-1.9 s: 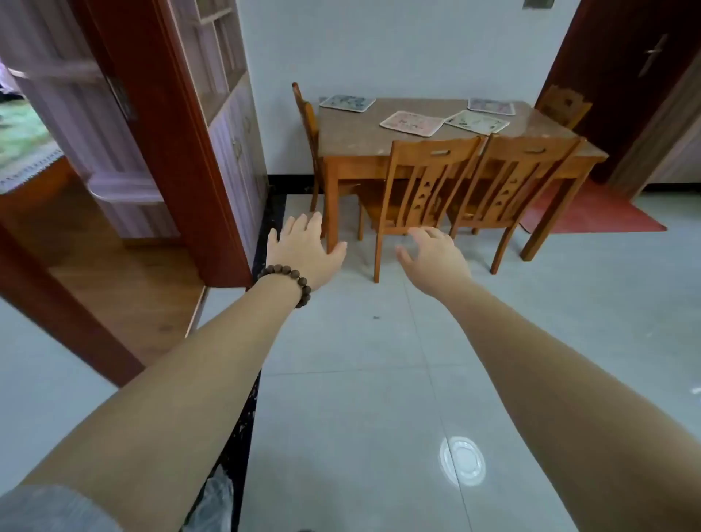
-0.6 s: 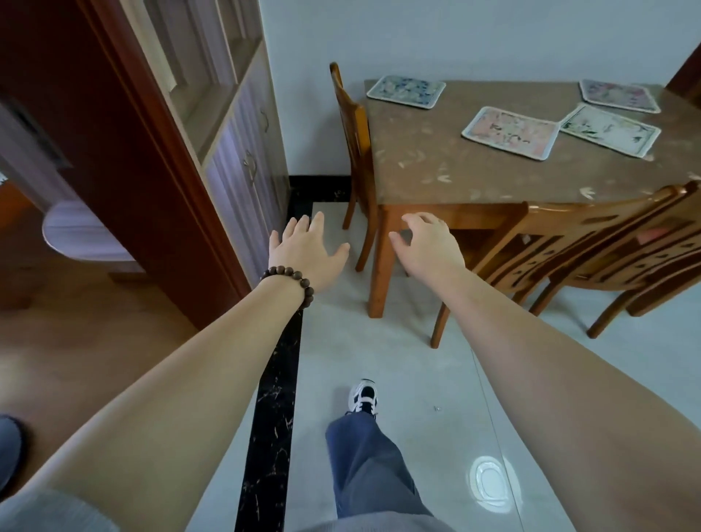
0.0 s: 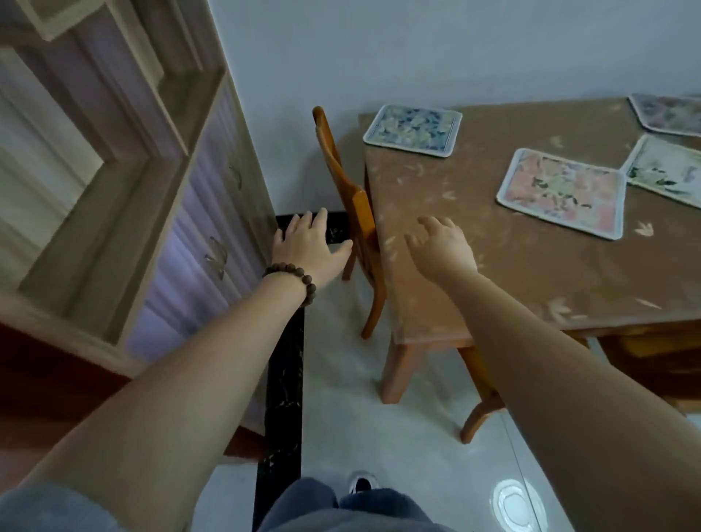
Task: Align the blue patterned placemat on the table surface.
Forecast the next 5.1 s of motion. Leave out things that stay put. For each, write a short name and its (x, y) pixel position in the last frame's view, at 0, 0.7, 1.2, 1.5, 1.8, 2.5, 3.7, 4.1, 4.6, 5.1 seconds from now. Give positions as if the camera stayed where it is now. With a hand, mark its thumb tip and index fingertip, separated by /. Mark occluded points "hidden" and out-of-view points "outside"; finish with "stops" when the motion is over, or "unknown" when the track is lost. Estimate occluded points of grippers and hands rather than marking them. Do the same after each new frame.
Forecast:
blue patterned placemat with lettered border: (413, 129) (413, 129) (413, 129) (413, 129) (413, 127) (415, 137) (434, 185) (430, 186) (431, 192) (431, 194)
left hand: (348, 237)/(321, 205) (360, 115)/(350, 99) (387, 98)/(386, 86) (392, 108)/(392, 92) (392, 136)/(391, 112) (391, 149)/(399, 139) (404, 202)/(416, 192) (405, 189)/(419, 174) (416, 163)/(437, 151) (417, 167)/(439, 158)
right hand: (410, 233)/(419, 224) (391, 135)/(404, 133) (414, 105)/(429, 105) (418, 115)/(433, 116) (403, 131)/(422, 122) (398, 147)/(409, 138) (423, 208)/(425, 196) (409, 197)/(446, 193) (410, 180)/(453, 201) (405, 182)/(438, 209)

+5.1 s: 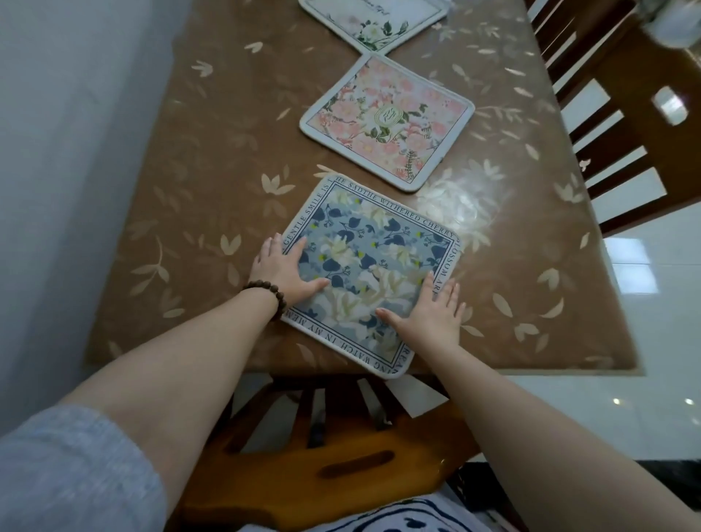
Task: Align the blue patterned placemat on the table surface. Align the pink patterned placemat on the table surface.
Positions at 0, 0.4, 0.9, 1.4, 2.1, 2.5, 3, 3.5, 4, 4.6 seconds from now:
blue patterned placemat with lettered border: (364, 268) (359, 273) (345, 275) (343, 272) (343, 276) stops
left hand: (329, 278)/(303, 235) (321, 290)/(297, 249) (310, 326)/(284, 283) (313, 373)/(280, 297) (316, 355)/(281, 296) (373, 286)/(349, 244) (471, 278)/(455, 234) (556, 253)/(531, 215) (632, 211)/(589, 183) (601, 130)/(559, 117)
right hand: (375, 307)/(435, 270) (376, 301)/(425, 262) (370, 294)/(405, 246) (377, 372)/(405, 292) (379, 354)/(408, 297) (436, 291)/(463, 251) (559, 300)/(592, 276) (628, 261)/(639, 236) outside (633, 98)/(614, 72)

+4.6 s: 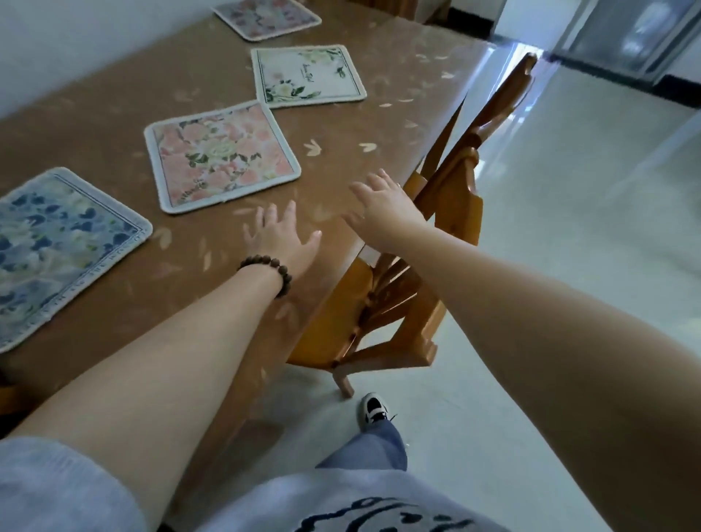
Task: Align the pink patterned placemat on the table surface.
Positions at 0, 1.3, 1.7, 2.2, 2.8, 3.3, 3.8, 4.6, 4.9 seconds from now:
pink floral placemat: (220, 154) (220, 154) (220, 154) (221, 154) (236, 170) (265, 207) (273, 213) (257, 214) (252, 212)
left hand: (316, 230)/(288, 200) (279, 175)/(233, 174) (285, 185)/(249, 169) (272, 183)/(255, 167) (280, 201)/(278, 186) (329, 237)/(314, 217) (312, 233)/(256, 235) (321, 234)/(287, 249) (332, 231)/(293, 245)
right hand: (342, 209)/(352, 180) (307, 146)/(289, 135) (289, 186)/(264, 163) (285, 177)/(266, 172) (311, 179)/(300, 185) (351, 202)/(326, 206) (350, 233)/(326, 184) (333, 200)/(299, 165) (320, 183)/(303, 154)

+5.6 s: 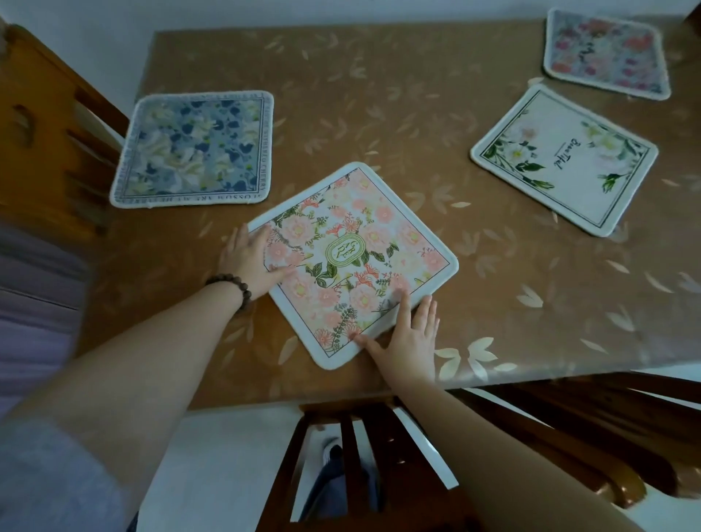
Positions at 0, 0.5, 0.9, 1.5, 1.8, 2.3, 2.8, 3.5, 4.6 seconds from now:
pink floral placemat: (347, 255) (347, 261) (355, 284) (377, 299) (376, 298) (365, 296) (356, 299) (357, 299) (351, 302)
left hand: (294, 267)/(268, 224) (290, 276)/(265, 242) (296, 346)/(270, 305) (327, 393)/(297, 344) (344, 398)/(304, 334) (334, 396)/(295, 328) (327, 398)/(287, 336) (339, 386)/(298, 336) (555, 303)/(508, 258)
right hand: (354, 330)/(411, 285) (374, 316)/(419, 279) (394, 316)/(423, 278) (420, 383)/(460, 307) (433, 387)/(462, 311) (407, 381)/(451, 299) (409, 390)/(439, 315) (394, 390)/(425, 319) (605, 302)/(622, 257)

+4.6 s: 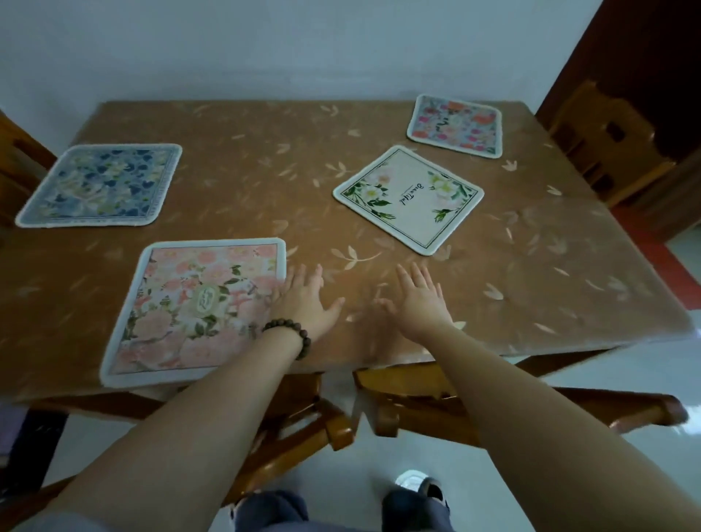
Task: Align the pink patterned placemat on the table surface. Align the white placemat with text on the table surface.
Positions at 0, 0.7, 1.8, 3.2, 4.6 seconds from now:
white placemat with text and flowers: (409, 195) (409, 195) (410, 195) (444, 283) (433, 277)
left hand: (342, 295)/(316, 262) (443, 292)/(412, 262) (408, 243)/(409, 224) (475, 334)/(442, 297) (400, 285)/(373, 257)
right hand: (382, 293)/(401, 261) (476, 291)/(480, 261) (427, 244)/(422, 242) (491, 342)/(502, 289) (464, 295)/(482, 263)

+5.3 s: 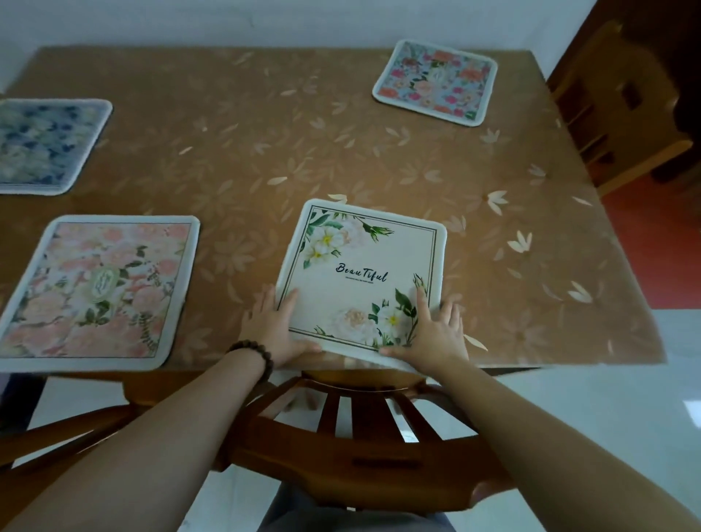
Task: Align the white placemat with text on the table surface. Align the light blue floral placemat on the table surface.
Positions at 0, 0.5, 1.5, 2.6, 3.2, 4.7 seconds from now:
left hand: (322, 345)/(296, 286) (329, 355)/(308, 295) (336, 366)/(311, 302) (453, 354)/(428, 305) (619, 315)/(583, 265) (545, 100)/(505, 100)
right hand: (377, 346)/(424, 283) (407, 343)/(437, 274) (409, 365)/(442, 301) (524, 356)/(540, 334) (700, 332)/(700, 308) (569, 83)/(550, 73)

